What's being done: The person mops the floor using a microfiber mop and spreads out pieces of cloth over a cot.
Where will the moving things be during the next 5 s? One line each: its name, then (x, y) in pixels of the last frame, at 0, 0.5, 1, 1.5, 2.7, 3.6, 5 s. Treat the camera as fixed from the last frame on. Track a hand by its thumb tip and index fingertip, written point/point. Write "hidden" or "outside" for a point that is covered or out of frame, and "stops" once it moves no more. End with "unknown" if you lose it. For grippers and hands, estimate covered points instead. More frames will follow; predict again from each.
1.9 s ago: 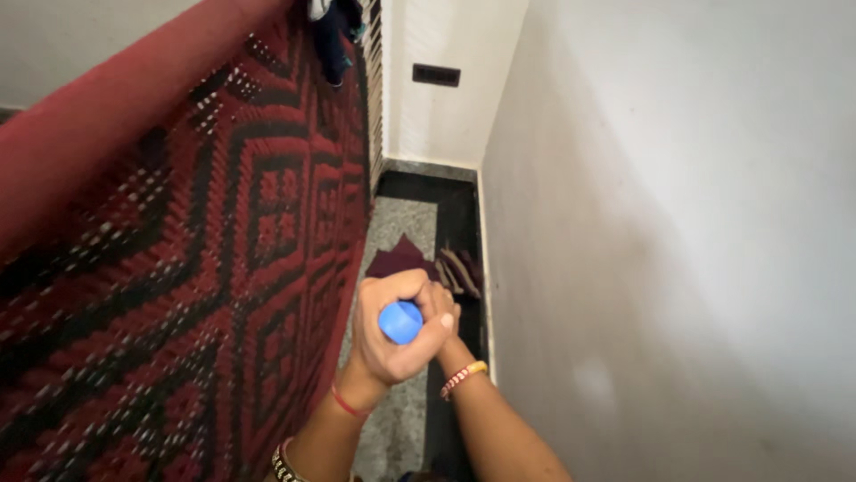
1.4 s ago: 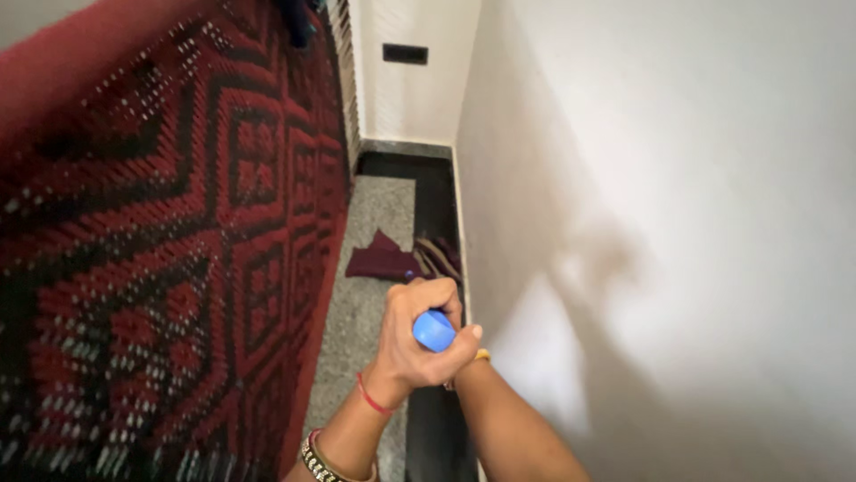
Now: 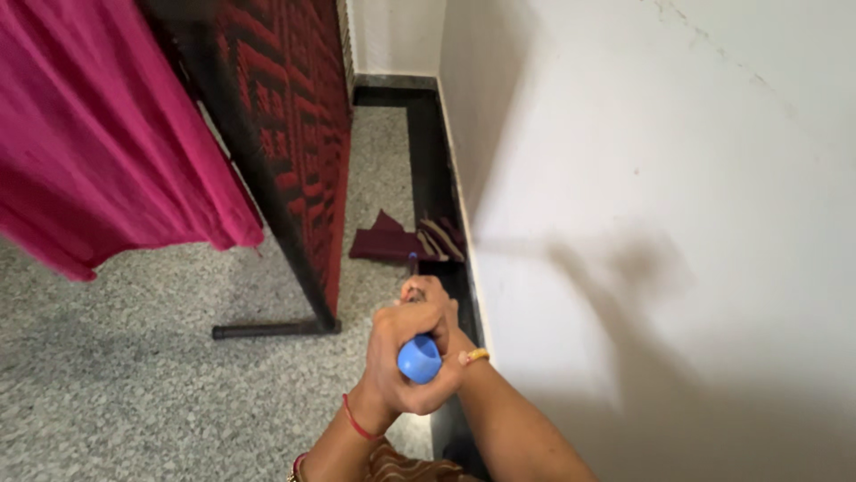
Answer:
mop with blue grip and maroon cloth head: (415, 292) (447, 379) outside outside outside outside outside
left hand: (463, 356)/(424, 355) outside outside outside unknown
right hand: (400, 301)/(408, 305) (436, 348)/(433, 365) (466, 462)/(463, 476) outside outside outside outside

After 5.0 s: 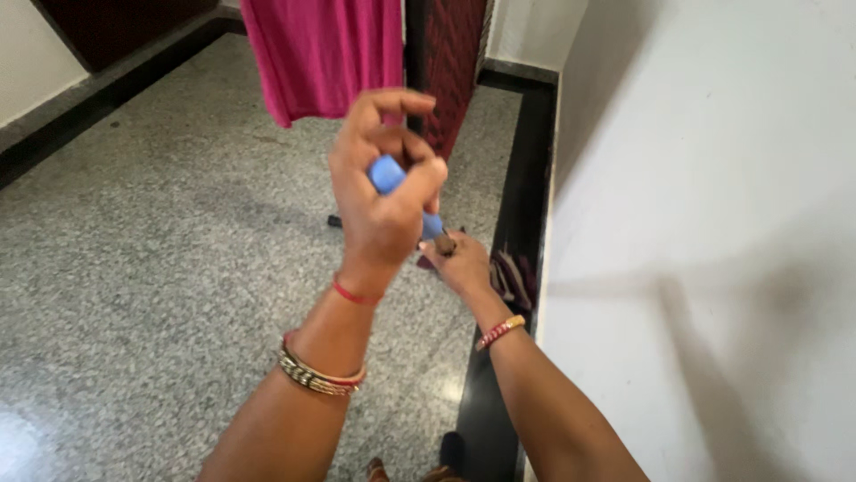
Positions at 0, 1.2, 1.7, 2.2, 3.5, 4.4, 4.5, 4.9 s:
mop with blue grip and maroon cloth head: (444, 242) (453, 192) (448, 229) (419, 281) (452, 206) (275, 286) (260, 287) (236, 240)
left hand: (435, 161)/(425, 114) (423, 152)/(419, 153) (418, 223)/(428, 226) (383, 145)/(392, 199) (426, 184)/(428, 197) outside/(85, 139) outside/(71, 138) outside/(37, 75)
right hand: (423, 251)/(429, 250) (434, 207)/(441, 208) (441, 250)/(444, 242) (408, 280)/(420, 284) (443, 229)/(445, 222) (319, 296)/(329, 292) (302, 295)/(318, 297) (261, 257)/(279, 254)

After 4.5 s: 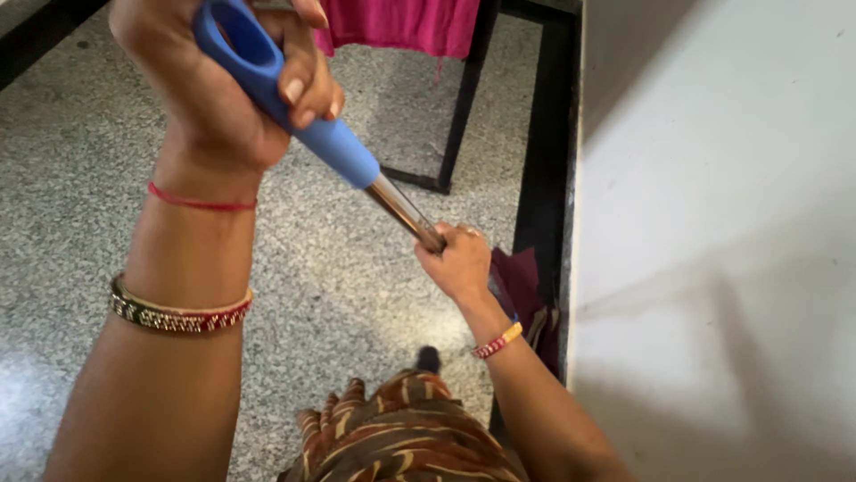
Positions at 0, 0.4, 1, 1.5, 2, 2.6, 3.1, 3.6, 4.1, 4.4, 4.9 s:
mop with blue grip and maroon cloth head: (427, 236) (335, 160) (191, 14) outside (370, 134) (315, 85) outside outside outside outside outside
left hand: outside/(281, 56) outside outside outside (343, 25)/(330, 35) outside outside outside outside outside outside
right hand: (418, 242)/(435, 244) (350, 202)/(367, 198) (211, 88)/(228, 88) (313, 96)/(325, 99) (410, 202)/(425, 206) (370, 169)/(380, 170) (250, 46)/(265, 51) outside outside outside outside

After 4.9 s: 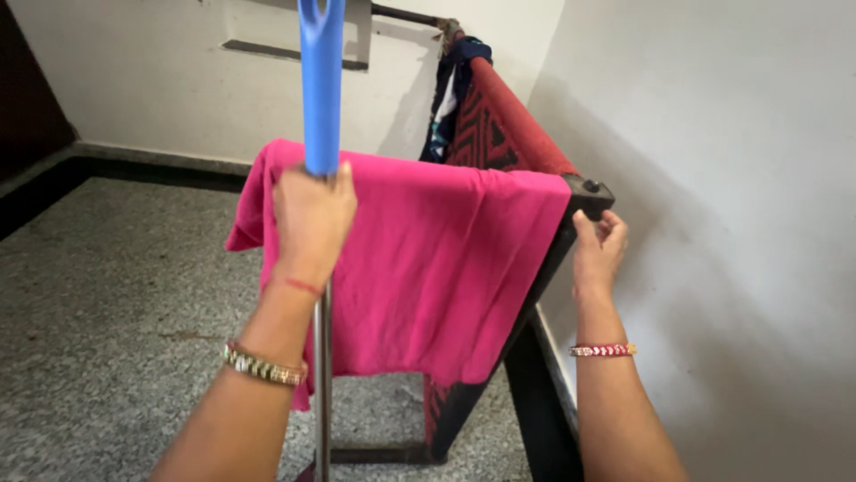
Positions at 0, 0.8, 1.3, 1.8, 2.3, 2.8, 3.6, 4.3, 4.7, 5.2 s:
mop with blue grip and maroon cloth head: (322, 301) (473, 243) outside outside outside outside outside outside hidden hidden
red and black woven cot: (495, 141) (495, 141) (495, 141) (495, 141) (495, 141) (495, 141) (495, 141) (495, 141) (560, 185) (576, 193)
left hand: (346, 169)/(337, 197) (487, 277)/(460, 297) outside outside outside outside outside/(840, 427) (641, 273)/(629, 249) (628, 236)/(640, 188) (631, 219)/(663, 183)
right hand: (578, 215)/(603, 211) (530, 266)/(590, 233) (600, 435)/(592, 428) outside outside outside outside (665, 309)/(675, 300) (690, 237)/(676, 234) (717, 240)/(668, 239)

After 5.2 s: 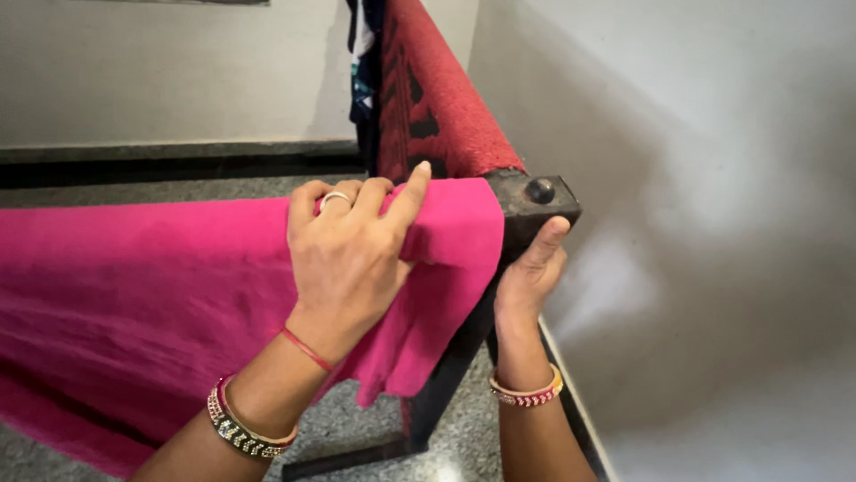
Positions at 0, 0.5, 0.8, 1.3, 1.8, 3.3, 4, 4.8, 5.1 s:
red and black woven cot: (435, 141) (427, 133) (417, 135) (399, 151) (370, 152) (446, 159) stops
left hand: (395, 232)/(425, 164) (462, 224)/(492, 160) (472, 219)/(507, 160) (505, 232)/(526, 170) (478, 309)/(465, 243) (5, 287)/outside (124, 140)/(123, 108) (229, 8)/outside outside
right hand: (563, 228)/(519, 215) (647, 237)/(606, 193) (642, 222)/(594, 184) (661, 208)/(605, 176) (651, 199)/(628, 184) (56, 159)/(80, 152) (160, 74)/(179, 69) outside outside

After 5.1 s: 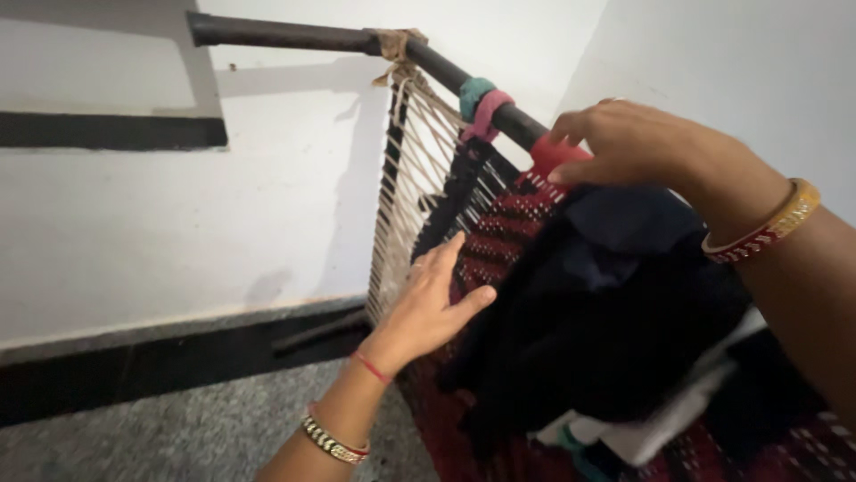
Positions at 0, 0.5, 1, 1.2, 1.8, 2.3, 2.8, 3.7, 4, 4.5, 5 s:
red and black woven cot: (502, 254) (502, 254) (511, 245) (507, 247) (503, 256) (500, 256) (497, 255) (486, 223) (484, 220) (479, 215) (475, 213)
left hand: (489, 293)/(455, 232) (494, 168)/(456, 146) (503, 165)/(466, 150) (504, 171)/(469, 149) (522, 173)/(512, 170) (526, 166)/(516, 162) (519, 162)/(502, 149) (515, 167)/(486, 153) (511, 171)/(486, 157) (502, 174)/(477, 160) (496, 167)/(457, 146)
right hand: (558, 181)/(557, 142) (537, 179)/(535, 122) (521, 178)/(528, 126) (527, 179)/(531, 130) (547, 181)/(547, 130) (564, 186)/(568, 127) (567, 185)/(569, 129) (533, 182)/(546, 145) (527, 182)/(538, 143) (519, 180)/(527, 139) (555, 211)/(583, 155)

